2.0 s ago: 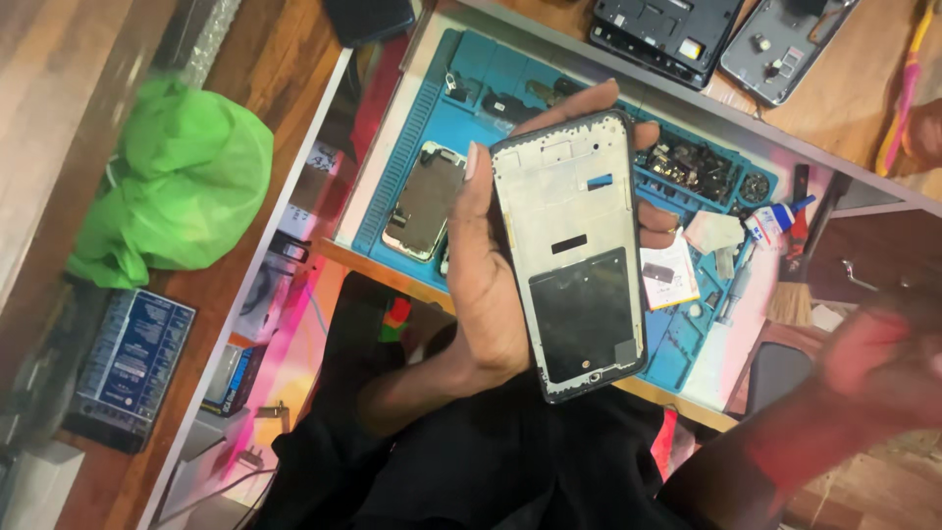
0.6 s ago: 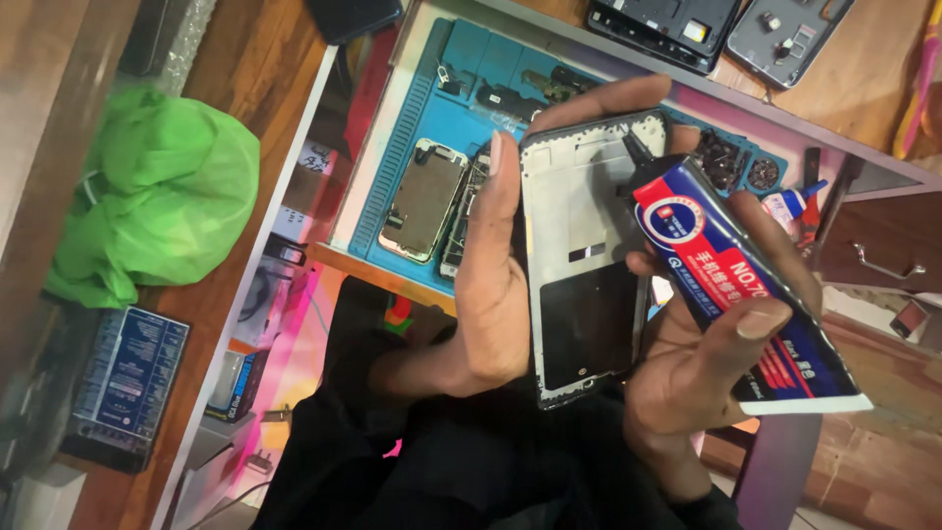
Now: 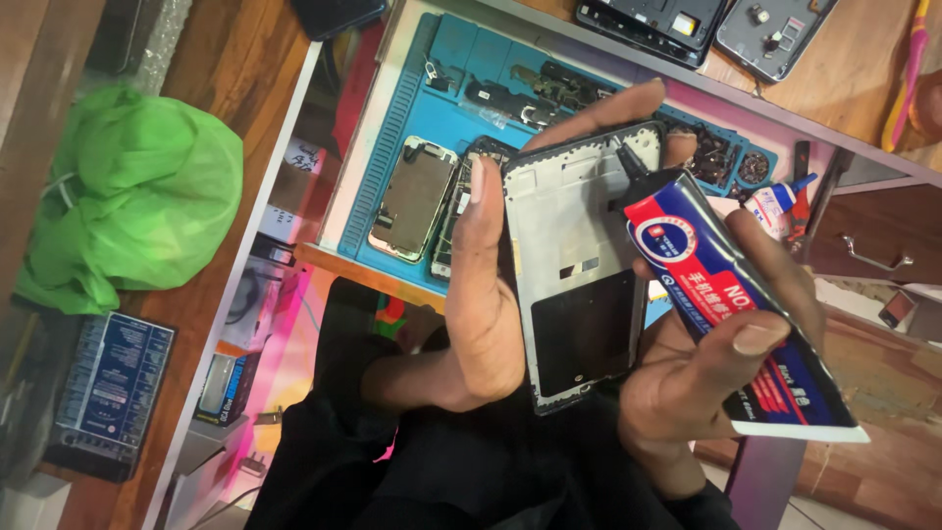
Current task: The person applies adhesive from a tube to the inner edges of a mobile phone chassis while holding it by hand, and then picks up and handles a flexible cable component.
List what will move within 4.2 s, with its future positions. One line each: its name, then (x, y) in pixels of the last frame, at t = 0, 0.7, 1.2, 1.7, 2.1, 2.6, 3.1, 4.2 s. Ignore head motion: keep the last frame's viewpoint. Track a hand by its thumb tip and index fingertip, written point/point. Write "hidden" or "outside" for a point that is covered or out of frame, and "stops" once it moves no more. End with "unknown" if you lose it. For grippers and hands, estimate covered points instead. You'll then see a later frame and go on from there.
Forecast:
blue and red adhesive tube: (733, 302) (725, 302) (728, 300) (725, 302) (717, 305) (716, 303) (720, 302) (712, 308)
right hand: (771, 333)/(750, 238) (755, 321)/(745, 240) (761, 316)/(743, 234) (755, 320)/(739, 238) (750, 316)/(741, 237) (747, 313)/(740, 236) stops

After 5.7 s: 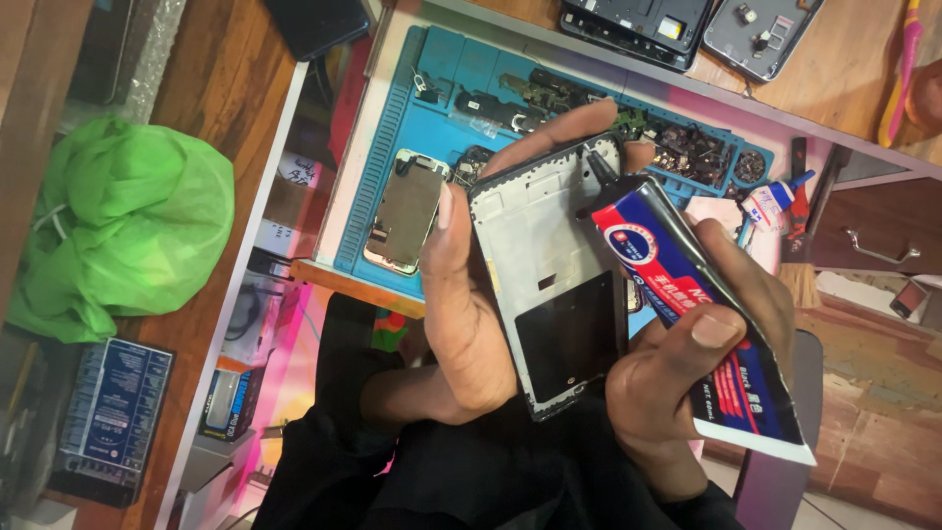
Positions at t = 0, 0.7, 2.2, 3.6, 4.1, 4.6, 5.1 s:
phone chassis frame: (552, 275) (552, 275) (556, 274) (608, 215) (591, 207) (600, 224) (601, 229)
blue and red adhesive tube: (695, 309) (694, 309) (699, 306) (893, 232) (778, 269) (680, 317) (674, 324)
left hand: (429, 186)/(584, 158) (431, 185)/(587, 157) (433, 196)/(588, 160) (477, 113)/(640, 136) (445, 107)/(602, 163) (485, 131)/(657, 177) (488, 141)/(656, 197)
right hand: (719, 310)/(719, 247) (720, 306)/(721, 243) (719, 307)/(730, 246) outside/(842, 209) (850, 338)/(792, 211) (698, 345)/(703, 238) (699, 343)/(705, 246)

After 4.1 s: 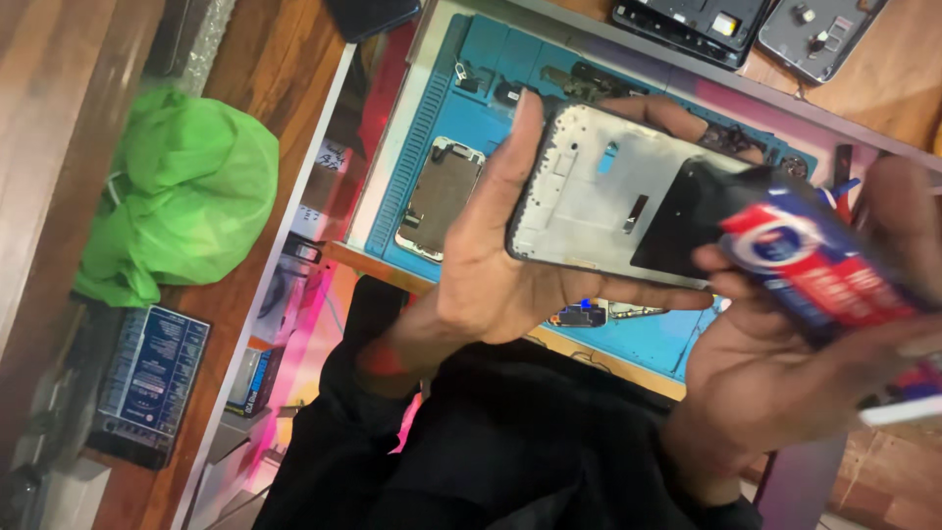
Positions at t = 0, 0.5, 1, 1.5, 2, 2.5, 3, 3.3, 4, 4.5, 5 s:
phone chassis frame: (645, 203) (659, 221) (661, 226) stops
blue and red adhesive tube: (832, 280) (732, 322) (727, 328) (729, 327) (723, 322) (732, 320) (727, 326) (734, 325) (724, 328) stops
left hand: (502, 91)/(660, 158) (551, 117)/(719, 175) (554, 127)/(716, 196) (555, 125)/(716, 199) (548, 127)/(709, 195) (551, 123)/(710, 189) (549, 131)/(712, 183) (553, 128)/(713, 192) (551, 131)/(709, 194) (551, 132)/(711, 189) (552, 134)/(711, 181)
right hand: (910, 356)/(850, 221) (755, 352)/(758, 243) (758, 350)/(762, 250) (755, 344)/(757, 250) (755, 336)/(751, 246) (756, 331)/(764, 249) (749, 330)/(751, 252) stops

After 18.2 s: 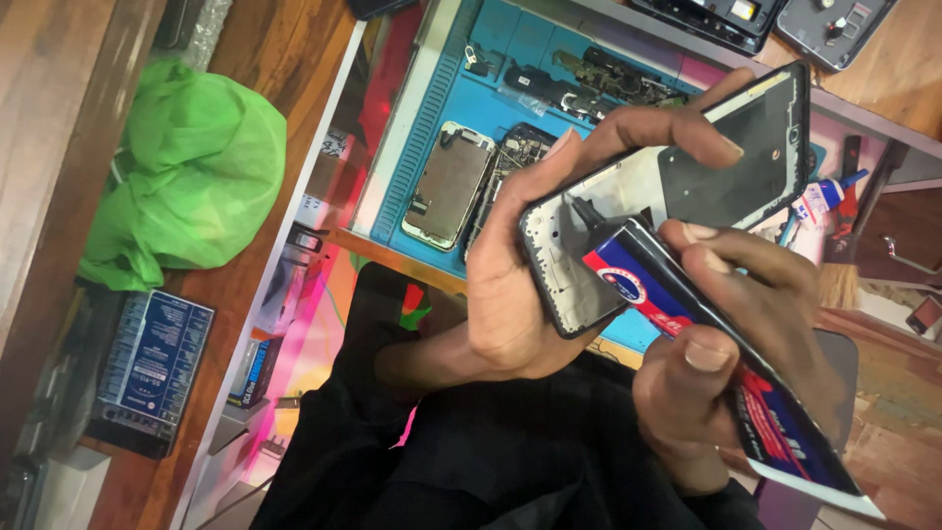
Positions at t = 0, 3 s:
right hand: (713, 318)/(700, 258) (734, 311)/(721, 253)

